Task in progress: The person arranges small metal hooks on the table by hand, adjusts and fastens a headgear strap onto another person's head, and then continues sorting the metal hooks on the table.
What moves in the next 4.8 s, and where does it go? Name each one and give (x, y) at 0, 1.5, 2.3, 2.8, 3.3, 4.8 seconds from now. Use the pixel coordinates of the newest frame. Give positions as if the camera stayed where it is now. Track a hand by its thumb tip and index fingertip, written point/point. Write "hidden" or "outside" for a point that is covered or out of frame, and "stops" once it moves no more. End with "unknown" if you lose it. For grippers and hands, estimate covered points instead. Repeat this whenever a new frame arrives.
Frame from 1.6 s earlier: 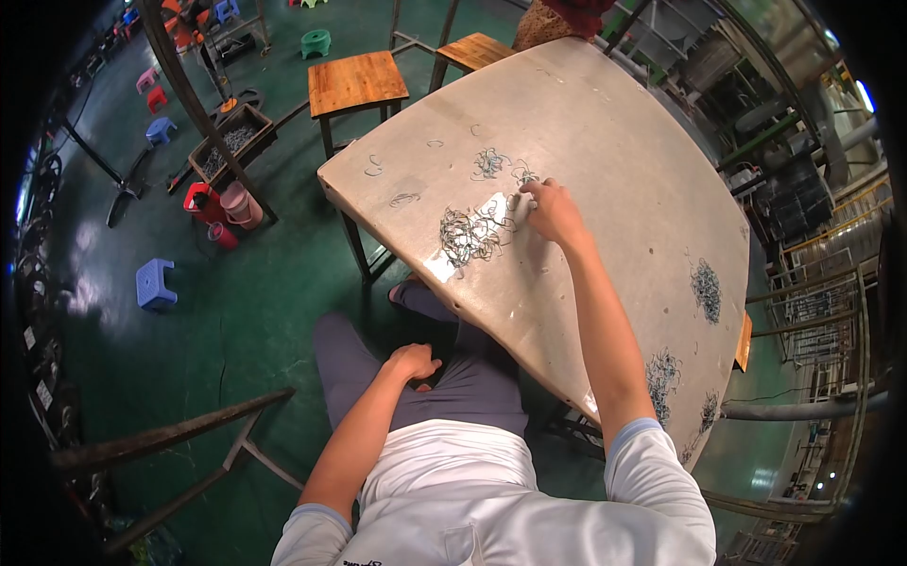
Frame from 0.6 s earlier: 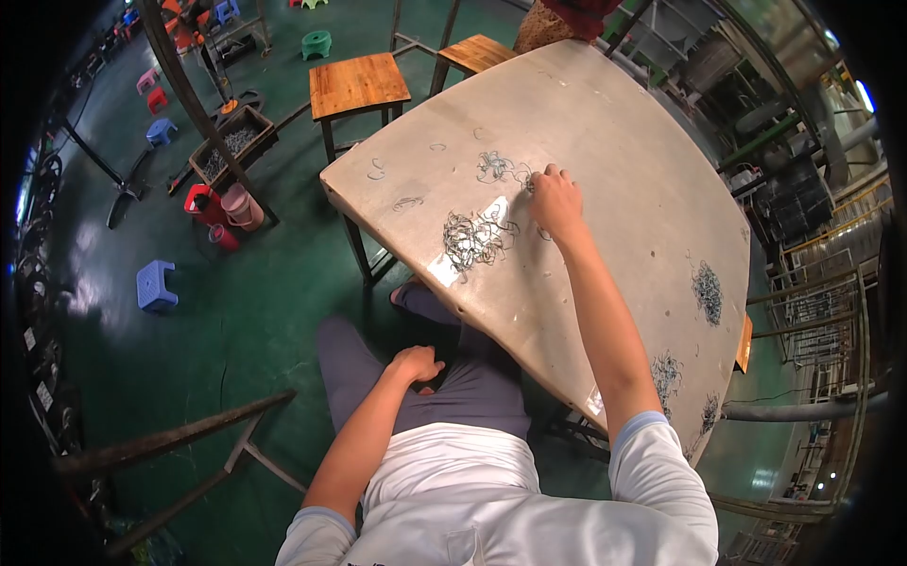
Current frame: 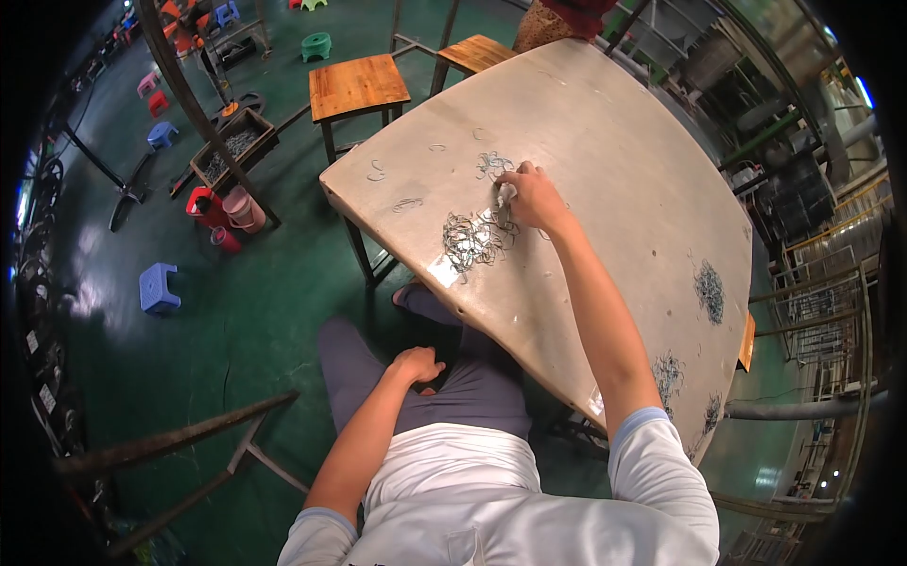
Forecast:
small bunch of metal hooks: (509, 185) hidden (534, 186) stops
right hand: (519, 196)/(504, 185) (525, 186)/(517, 168) (473, 154)/(475, 154) (517, 188)/(520, 185) (586, 225)/(588, 222) (587, 225)/(588, 223)

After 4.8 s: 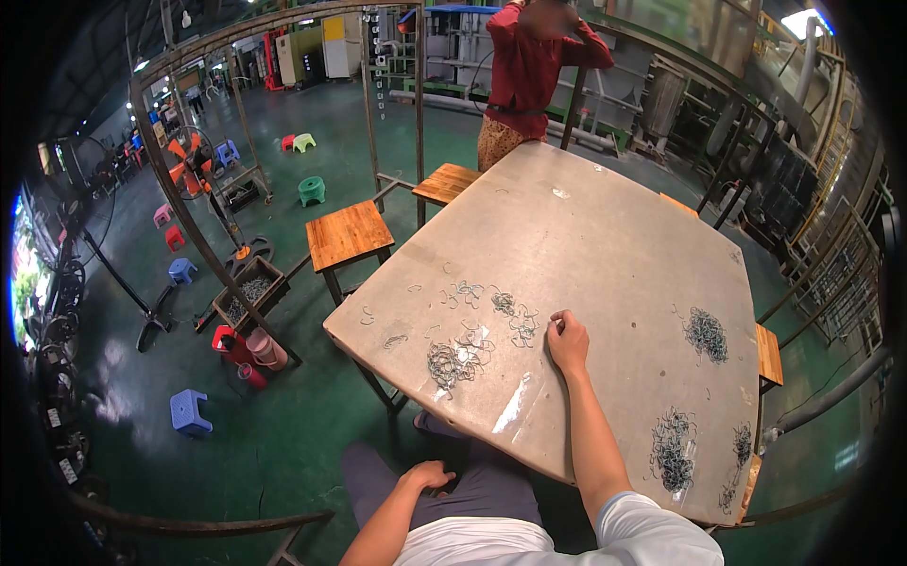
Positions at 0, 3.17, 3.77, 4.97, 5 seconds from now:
left hand: (455, 475)/(440, 470) (348, 398)/(356, 406) (447, 486)/(431, 478) stops

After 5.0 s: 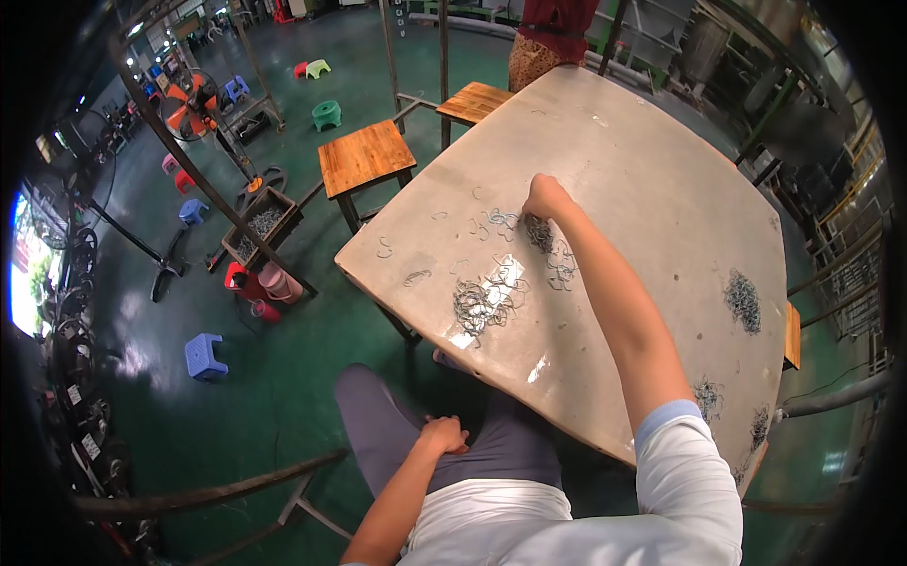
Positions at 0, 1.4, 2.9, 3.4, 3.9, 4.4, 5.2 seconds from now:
right hand: (529, 208)/(535, 202) (511, 272)/(508, 265) (565, 254)/(568, 243) (555, 249)/(557, 248) (567, 240)/(566, 243) (557, 249)/(559, 250) (570, 245)/(574, 246)

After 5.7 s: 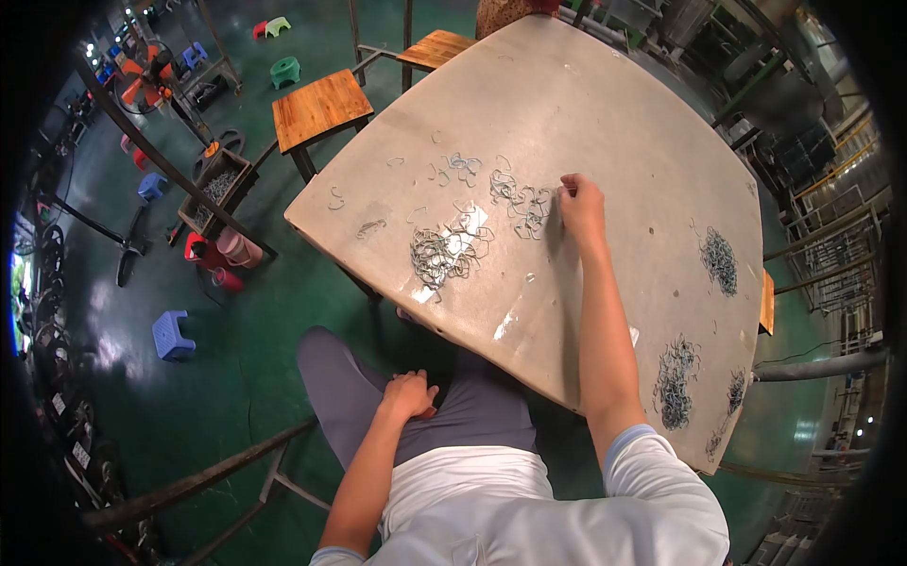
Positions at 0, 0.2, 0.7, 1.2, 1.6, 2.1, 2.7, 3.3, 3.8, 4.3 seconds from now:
left hand: (434, 389)/(419, 377) (435, 387)/(419, 378) (432, 387)/(418, 375) (432, 388)/(417, 375) (434, 387)/(419, 379) (435, 388)/(418, 378) (432, 388)/(417, 380) (380, 375)/(376, 370) (209, 314)/(207, 318) (212, 172)/(210, 182)
right hand: (560, 186)/(563, 181) (544, 188)/(544, 180) (537, 183)/(539, 183) (532, 188)/(530, 185) (499, 211)/(486, 204) (473, 232)/(467, 218) (481, 220)/(495, 239) (474, 216)/(490, 234) (481, 224)/(489, 236) (423, 119)/(427, 142)

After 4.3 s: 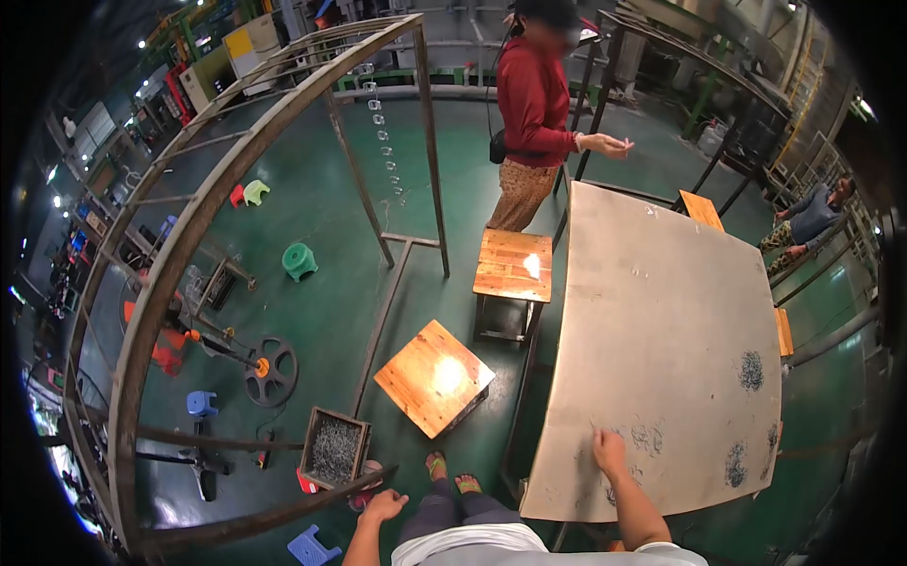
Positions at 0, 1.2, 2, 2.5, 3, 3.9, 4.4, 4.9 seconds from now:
black headgear strap with buckle: hidden (554, 27) (554, 27) (632, 79) stops
left hand: (407, 498)/(397, 498) (504, 184)/(496, 190) (580, 56)/(578, 46) (608, 40)/(612, 26) (596, 39)/(606, 27) (597, 39)/(604, 28) (593, 39)/(597, 26) (592, 40)/(596, 29)
right hand: (596, 430)/(600, 440) (586, 92)/(590, 95) (612, 37)/(621, 42) (613, 36)/(621, 37) (613, 41)/(624, 39) (615, 43)/(632, 43) (610, 37)/(622, 41) (607, 37)/(622, 43)

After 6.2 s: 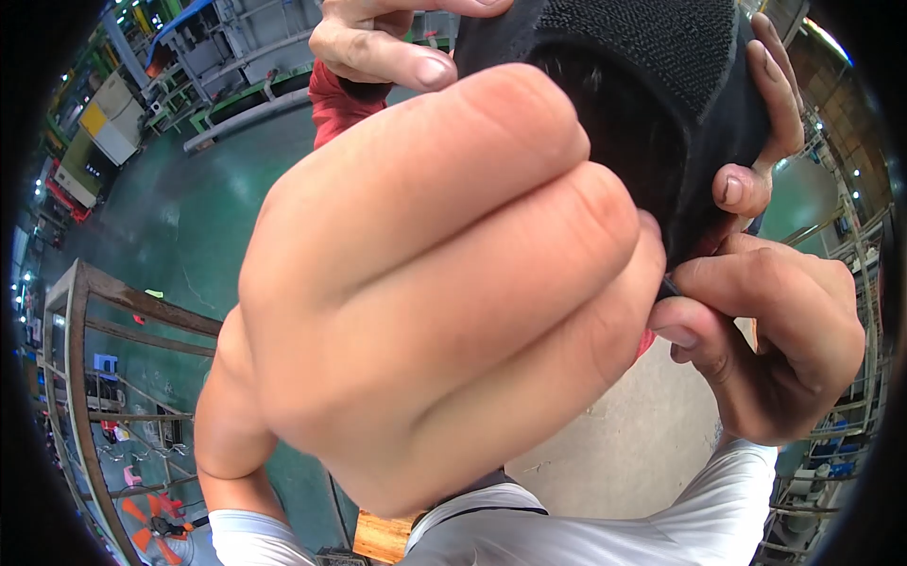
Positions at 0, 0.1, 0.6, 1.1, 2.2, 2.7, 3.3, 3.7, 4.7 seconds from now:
black headgear strap with buckle: (666, 287) (652, 292) (692, 257) hidden (605, 200) (618, 192) (648, 180) (654, 183) (655, 172)
left hand: (560, 268)/(615, 229) (558, 293)/(614, 241) (554, 267)/(610, 231) (551, 260)/(606, 232) (551, 195)/(533, 163) (573, 178)/(551, 161) (558, 183)/(583, 138) (562, 160)/(613, 120) (576, 147)/(610, 123)
right hand: (633, 362)/(686, 302) (631, 359)/(689, 301) (669, 311)/(715, 260) (663, 259)/(698, 235) (640, 254)/(658, 237) (648, 254)/(669, 213) (668, 229)/(694, 202) (659, 213)/(687, 201) (654, 194)/(707, 170)

